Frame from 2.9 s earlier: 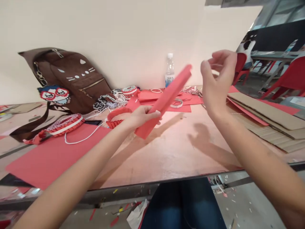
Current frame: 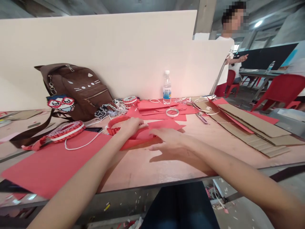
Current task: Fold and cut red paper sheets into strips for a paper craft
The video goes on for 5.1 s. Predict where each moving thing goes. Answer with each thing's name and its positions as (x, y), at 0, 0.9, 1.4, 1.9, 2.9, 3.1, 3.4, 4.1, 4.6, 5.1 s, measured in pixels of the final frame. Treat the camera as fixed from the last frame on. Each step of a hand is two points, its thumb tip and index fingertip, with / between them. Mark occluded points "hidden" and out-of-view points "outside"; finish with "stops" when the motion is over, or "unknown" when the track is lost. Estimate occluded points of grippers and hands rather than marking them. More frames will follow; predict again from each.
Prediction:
red paper sheet: (152, 132) (156, 132) (161, 125) (162, 126) (158, 131) (159, 131) (161, 128) (165, 127) (163, 111) (162, 162)
left hand: (149, 124)/(141, 131) (153, 124)/(148, 125) (153, 120)/(155, 128) (157, 130)/(160, 128) (153, 123)/(153, 131) (154, 126)/(153, 128) (157, 132)/(157, 126) (157, 124)/(159, 134) (124, 95)/(141, 112) (177, 126)/(180, 119)
right hand: (149, 153)/(148, 138) (159, 134)/(156, 130) (163, 129)/(162, 130) (157, 142)/(159, 132) (164, 147)/(167, 144) (160, 137)/(163, 135) (167, 143)/(167, 137) (169, 143)/(172, 138) (186, 97)/(181, 105) (197, 144)/(194, 147)

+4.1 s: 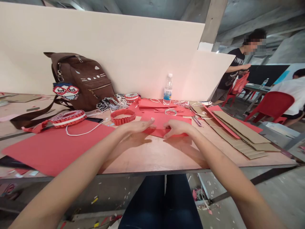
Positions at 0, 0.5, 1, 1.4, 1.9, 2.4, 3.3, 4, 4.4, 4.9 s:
red paper sheet: (163, 124) (164, 109) (157, 155) (182, 154) (175, 140) (172, 135) (172, 141) (169, 152) (170, 153) (166, 149)
left hand: (156, 120)/(157, 130) (131, 90)/(143, 107) (174, 123)/(178, 118) (180, 134)/(171, 134) (175, 136)/(175, 124) (175, 141)/(176, 120) (176, 138)/(175, 126) (175, 139)/(172, 125) (177, 140)/(172, 126) (176, 145)/(174, 130)
right hand: (165, 138)/(168, 135) (185, 99)/(180, 105) (190, 142)/(187, 144) (188, 127)/(183, 128) (182, 128)/(174, 120) (182, 131)/(175, 120) (180, 129)/(175, 124) (179, 130)/(175, 123) stops

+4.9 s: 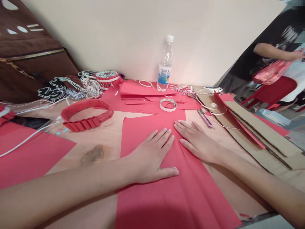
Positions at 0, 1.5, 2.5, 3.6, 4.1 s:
red paper sheet: (162, 175) (151, 162) (147, 153) (141, 142) (139, 139)
red paper strip: hidden hidden hidden (177, 138) (173, 130)
left hand: (180, 173)/(173, 137) (179, 184)/(173, 144) (173, 173)/(170, 140) (174, 179)/(167, 142) (166, 190)/(173, 160)
right hand: (181, 140)/(174, 127) (178, 151)/(174, 131) (177, 153)/(171, 134) (178, 159)/(173, 138) (178, 185)/(169, 150)

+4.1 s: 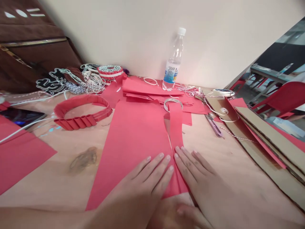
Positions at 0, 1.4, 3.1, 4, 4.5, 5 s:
red paper sheet: (138, 143) (136, 142) (157, 210) (157, 210) (165, 195) (166, 169)
red paper strip: (177, 137) (183, 142) (167, 117) (117, 97) (120, 93) (124, 97)
left hand: (164, 211)/(175, 173) (168, 217)/(178, 198) (117, 100)/(140, 114) (136, 111)/(135, 95) (136, 124)/(123, 85) (130, 103)/(130, 107)
right hand: (178, 203)/(171, 159) (178, 192)/(177, 159) (174, 97)/(168, 101) (131, 104)/(130, 118) (130, 133)/(137, 130) (163, 95)/(177, 85)

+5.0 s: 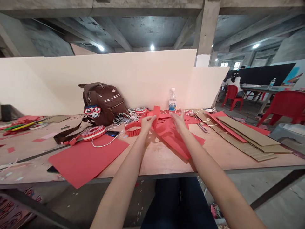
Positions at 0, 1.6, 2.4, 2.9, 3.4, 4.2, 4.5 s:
red paper sheet: (175, 139) (179, 144) stops
red paper strip: (156, 116) (173, 150) (173, 151) (168, 149) (162, 148) (164, 148) (164, 148)
left hand: (158, 117)/(157, 120) (167, 126)/(166, 123) (167, 126)/(164, 125) (165, 123)/(163, 123) (162, 120)/(162, 121) (165, 122)/(163, 122) (166, 121)/(163, 122)
right hand: (169, 112)/(174, 109) (169, 112)/(166, 121) (167, 117)/(170, 116) (163, 122)/(168, 114) unknown

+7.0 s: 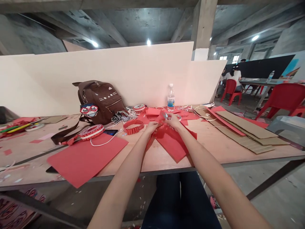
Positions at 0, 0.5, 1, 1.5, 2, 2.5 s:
red paper strip: (160, 124) (156, 129) (153, 133) stops
right hand: (164, 120)/(165, 115) (164, 122)/(168, 125) (161, 122)/(162, 127) (164, 119)/(164, 125) stops

